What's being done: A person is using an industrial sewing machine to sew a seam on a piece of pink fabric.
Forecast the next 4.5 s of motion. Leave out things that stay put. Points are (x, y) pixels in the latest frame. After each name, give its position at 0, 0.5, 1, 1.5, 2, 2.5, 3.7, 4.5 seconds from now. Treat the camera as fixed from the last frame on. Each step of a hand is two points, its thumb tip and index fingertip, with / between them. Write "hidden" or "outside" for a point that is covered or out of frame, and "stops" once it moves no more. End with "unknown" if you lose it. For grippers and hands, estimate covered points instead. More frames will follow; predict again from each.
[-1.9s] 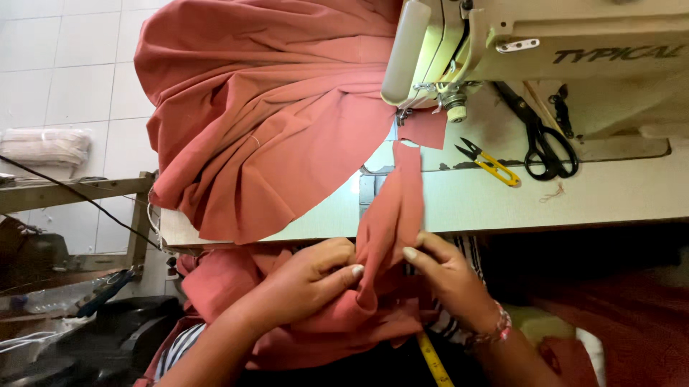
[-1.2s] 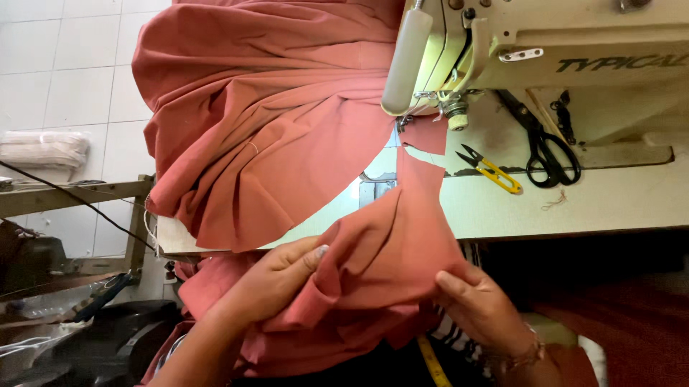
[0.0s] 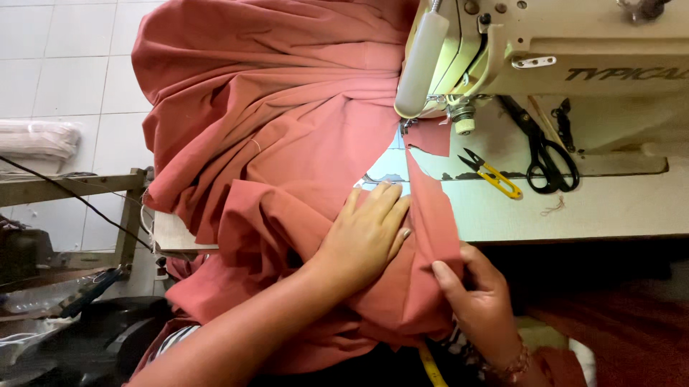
pink fabric: (301, 199) (301, 198) (301, 197) (302, 195) (299, 191) (300, 193) (293, 186) (307, 181)
left hand: (407, 228)/(405, 200) (387, 238)/(395, 203) (393, 241)/(404, 206) (396, 239)/(407, 210) (395, 237)/(401, 210) (394, 236)/(401, 210) (397, 202)/(402, 175) (402, 234)/(411, 204)
right hand: (437, 265)/(435, 266) (404, 246)/(412, 203) (436, 250)/(421, 230) (436, 196)/(428, 180) (414, 200)/(408, 175) (413, 200)/(407, 175) (414, 166)/(406, 144) (451, 254)/(449, 262)

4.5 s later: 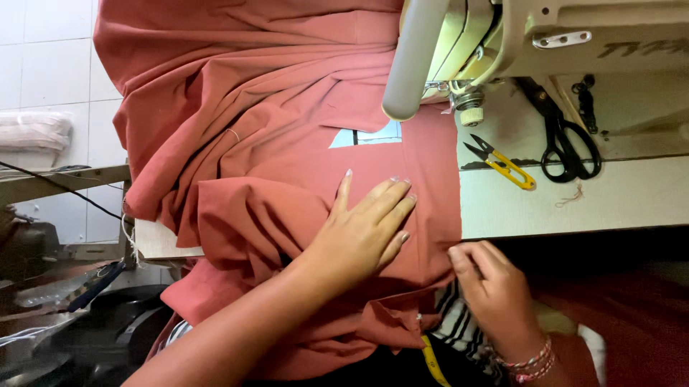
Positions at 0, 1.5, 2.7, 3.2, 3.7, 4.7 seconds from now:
pink fabric: (296, 177) (282, 178) (279, 173) (280, 174) (285, 174) (280, 160)
left hand: (402, 233)/(411, 200) (397, 249)/(405, 198) (401, 247)/(412, 201) (401, 244)/(412, 199) (405, 235)/(413, 192) (395, 193)/(401, 159)
right hand: (456, 254)/(454, 260) (424, 280)/(410, 270) (422, 212)/(413, 190) (423, 209)/(414, 188) (427, 200)/(418, 178) (423, 167)/(417, 149)

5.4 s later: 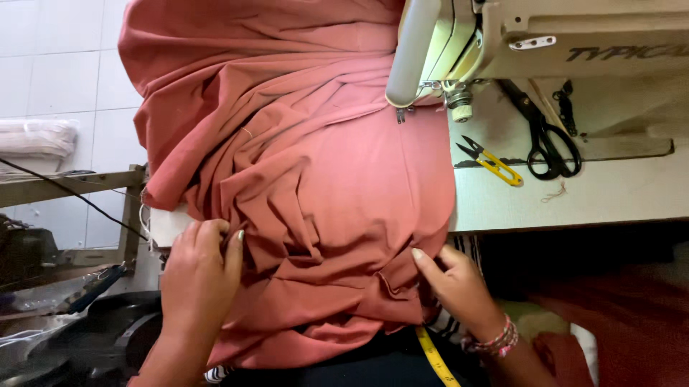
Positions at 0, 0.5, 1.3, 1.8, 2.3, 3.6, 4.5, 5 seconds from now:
pink fabric: (301, 177) (288, 184) (276, 176) (281, 173) (282, 171) (280, 163) stops
left hand: (239, 236)/(225, 233) (100, 136)/(107, 143) (393, 200)/(390, 161) (401, 214)/(393, 165) (396, 226)/(401, 192) (394, 187)/(400, 158) (398, 209)/(408, 178) (394, 188)/(403, 160)
right hand: (417, 254)/(412, 261) (416, 261)/(442, 255) (398, 269)/(387, 262) (416, 268)/(403, 253) (455, 245)/(460, 246) (411, 178)/(406, 157) (410, 194)/(411, 169) (410, 173)/(407, 152)

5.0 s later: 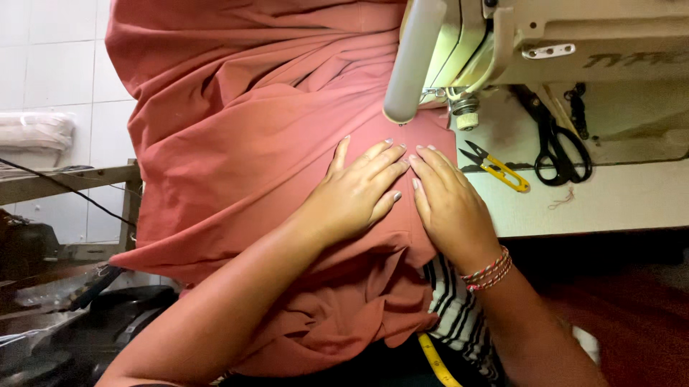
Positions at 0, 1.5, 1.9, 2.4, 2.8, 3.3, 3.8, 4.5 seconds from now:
pink fabric: (278, 167) (274, 180) (277, 182) (279, 181) (274, 184) (274, 172) stops
left hand: (397, 196)/(406, 166) (361, 226)/(378, 190) (373, 257)/(378, 220) (390, 265)/(409, 222) (391, 264)/(408, 228) (392, 265)/(411, 226) (393, 252)/(409, 215) (397, 213)/(404, 180)
right hand: (413, 180)/(411, 158) (450, 256)/(441, 248) (385, 274)/(391, 275) (450, 273)/(469, 282) (426, 234)/(419, 217) (429, 239)/(414, 213) (428, 226)/(412, 202) (426, 184)/(410, 163)

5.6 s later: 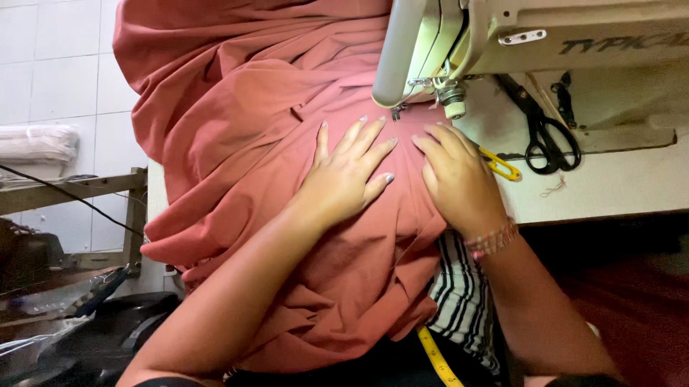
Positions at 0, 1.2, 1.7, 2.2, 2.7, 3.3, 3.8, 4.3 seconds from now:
pink fabric: (274, 167) (294, 163) (287, 167) (288, 165) (286, 164) (284, 163) (282, 163) (273, 161)
left hand: (389, 179)/(392, 147) (264, 169)/(282, 130) (400, 221)/(399, 173) (399, 234)/(410, 191) (404, 226)/(411, 186) (393, 217)/(405, 189) (390, 198)/(400, 172) (382, 173)/(394, 150)
right hand: (427, 158)/(415, 140) (420, 265)/(411, 252) (426, 267)/(414, 254) (426, 209)/(425, 198) (423, 199)/(417, 178) (421, 202)/(414, 188) (422, 185)/(409, 169) (422, 170)/(409, 156)

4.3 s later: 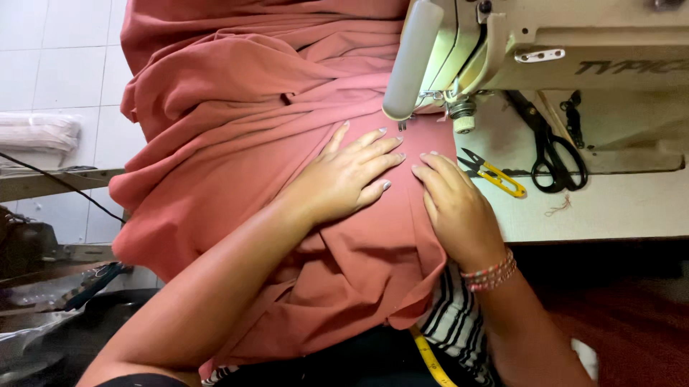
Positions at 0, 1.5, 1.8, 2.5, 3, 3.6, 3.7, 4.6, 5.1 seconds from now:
pink fabric: (274, 167) (268, 167) (270, 169) (270, 164) (268, 163) (268, 168) (267, 164) (280, 163) (283, 179)
left hand: (385, 185)/(398, 162) (393, 226)/(397, 181) (391, 238)/(400, 197) (395, 252)/(406, 216) (395, 248)/(404, 211) (393, 203)/(398, 177) (392, 196)/(399, 170) (171, 258)/(102, 226) (218, 277)/(231, 255)
right hand: (425, 183)/(412, 168) (403, 269)/(397, 251) (421, 279)/(407, 269) (415, 231)/(404, 204) (420, 230)/(406, 202) (414, 180)/(404, 161) (414, 174)/(405, 155) (421, 274)/(419, 274) (504, 267)/(486, 227)

